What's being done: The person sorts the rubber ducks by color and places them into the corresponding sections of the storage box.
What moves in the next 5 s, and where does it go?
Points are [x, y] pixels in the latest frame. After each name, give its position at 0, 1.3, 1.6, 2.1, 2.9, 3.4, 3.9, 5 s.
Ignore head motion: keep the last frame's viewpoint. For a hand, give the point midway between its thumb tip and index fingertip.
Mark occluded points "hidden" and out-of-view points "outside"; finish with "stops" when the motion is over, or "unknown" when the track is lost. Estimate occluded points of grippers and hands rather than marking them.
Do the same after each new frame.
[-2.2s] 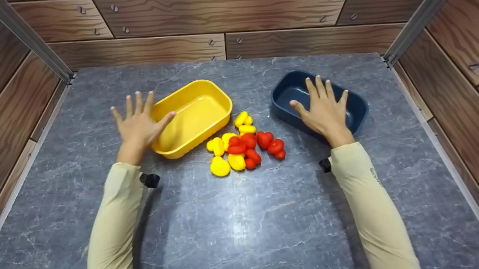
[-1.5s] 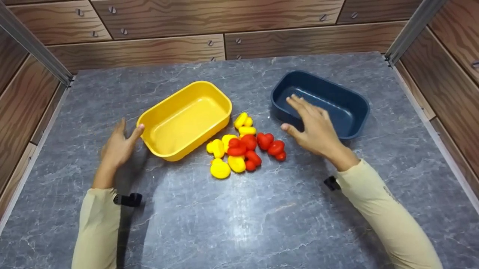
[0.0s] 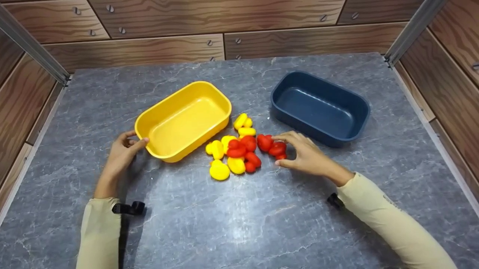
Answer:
red rubber duck: [278, 150] [277, 150] [278, 149] [284, 145] [276, 117] [242, 109] [217, 105] [201, 119]
right hand: [279, 155] [282, 153] [282, 153] [288, 148] [282, 120] [249, 112] [225, 108] [209, 107]

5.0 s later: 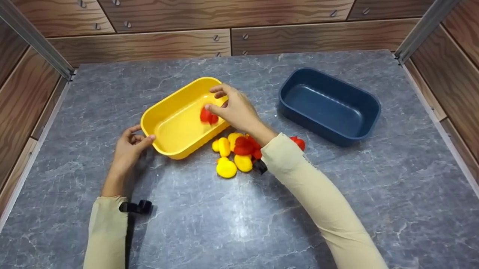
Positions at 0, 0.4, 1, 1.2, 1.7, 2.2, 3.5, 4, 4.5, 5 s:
red rubber duck: [208, 115] [189, 107] stops
red rubber duck: [298, 143] [298, 143] [298, 143] [298, 143] [298, 143] [298, 143] [295, 147] [295, 147] [294, 143] [285, 134]
right hand: [216, 104] [222, 108] [244, 119] [255, 120] [282, 124] [295, 142] [297, 150] [297, 151] [295, 147] [287, 138]

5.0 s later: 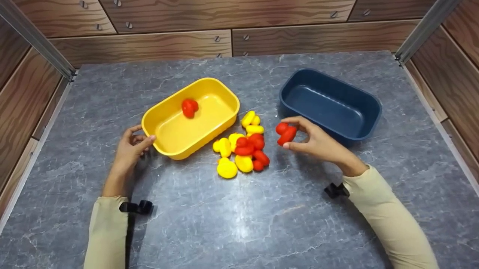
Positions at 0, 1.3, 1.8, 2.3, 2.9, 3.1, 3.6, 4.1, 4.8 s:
red rubber duck: [286, 134] [242, 95] [228, 94] [222, 92] [201, 97] stops
right hand: [288, 138] [246, 100] [232, 100] [226, 97] [237, 102] [241, 103] [245, 123] [249, 141] [250, 147]

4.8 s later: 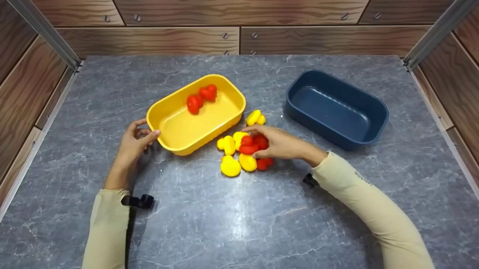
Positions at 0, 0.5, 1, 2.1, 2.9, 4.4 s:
red rubber duck: [249, 146] [249, 145] [253, 134] [238, 104] [212, 99] [181, 141]
right hand: [254, 147] [255, 148] [260, 139] [247, 110] [220, 104] [243, 119]

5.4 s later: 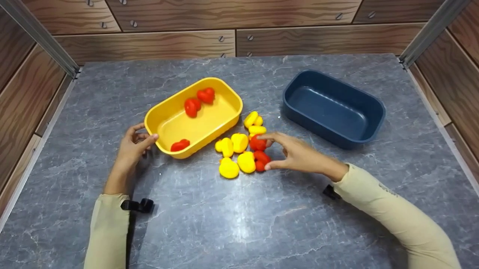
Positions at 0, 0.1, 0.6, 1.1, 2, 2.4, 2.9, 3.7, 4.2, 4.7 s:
red rubber duck: [262, 161] [262, 161] [262, 161] [262, 161] [264, 163] [266, 155] [267, 129] [232, 103] [225, 95] [219, 92]
right hand: [267, 155] [267, 157] [267, 164] [264, 165] [269, 164] [274, 156] [274, 132] [241, 106] [233, 99] [227, 97]

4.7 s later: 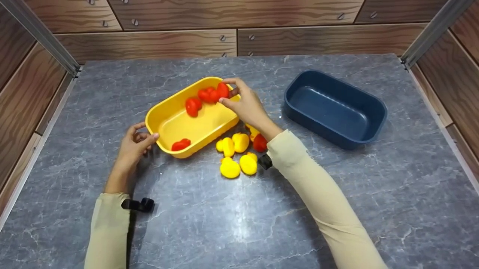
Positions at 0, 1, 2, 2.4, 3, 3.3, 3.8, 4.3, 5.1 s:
red rubber duck: [220, 92] [221, 112] stops
red rubber duck: [260, 143] [260, 143] [260, 143] [260, 143] [260, 143] [260, 143] [262, 142] [265, 140] [269, 119]
right hand: [229, 96] [238, 107] [267, 125] [272, 137] [268, 146] [267, 147] [267, 146] [270, 143] [274, 124]

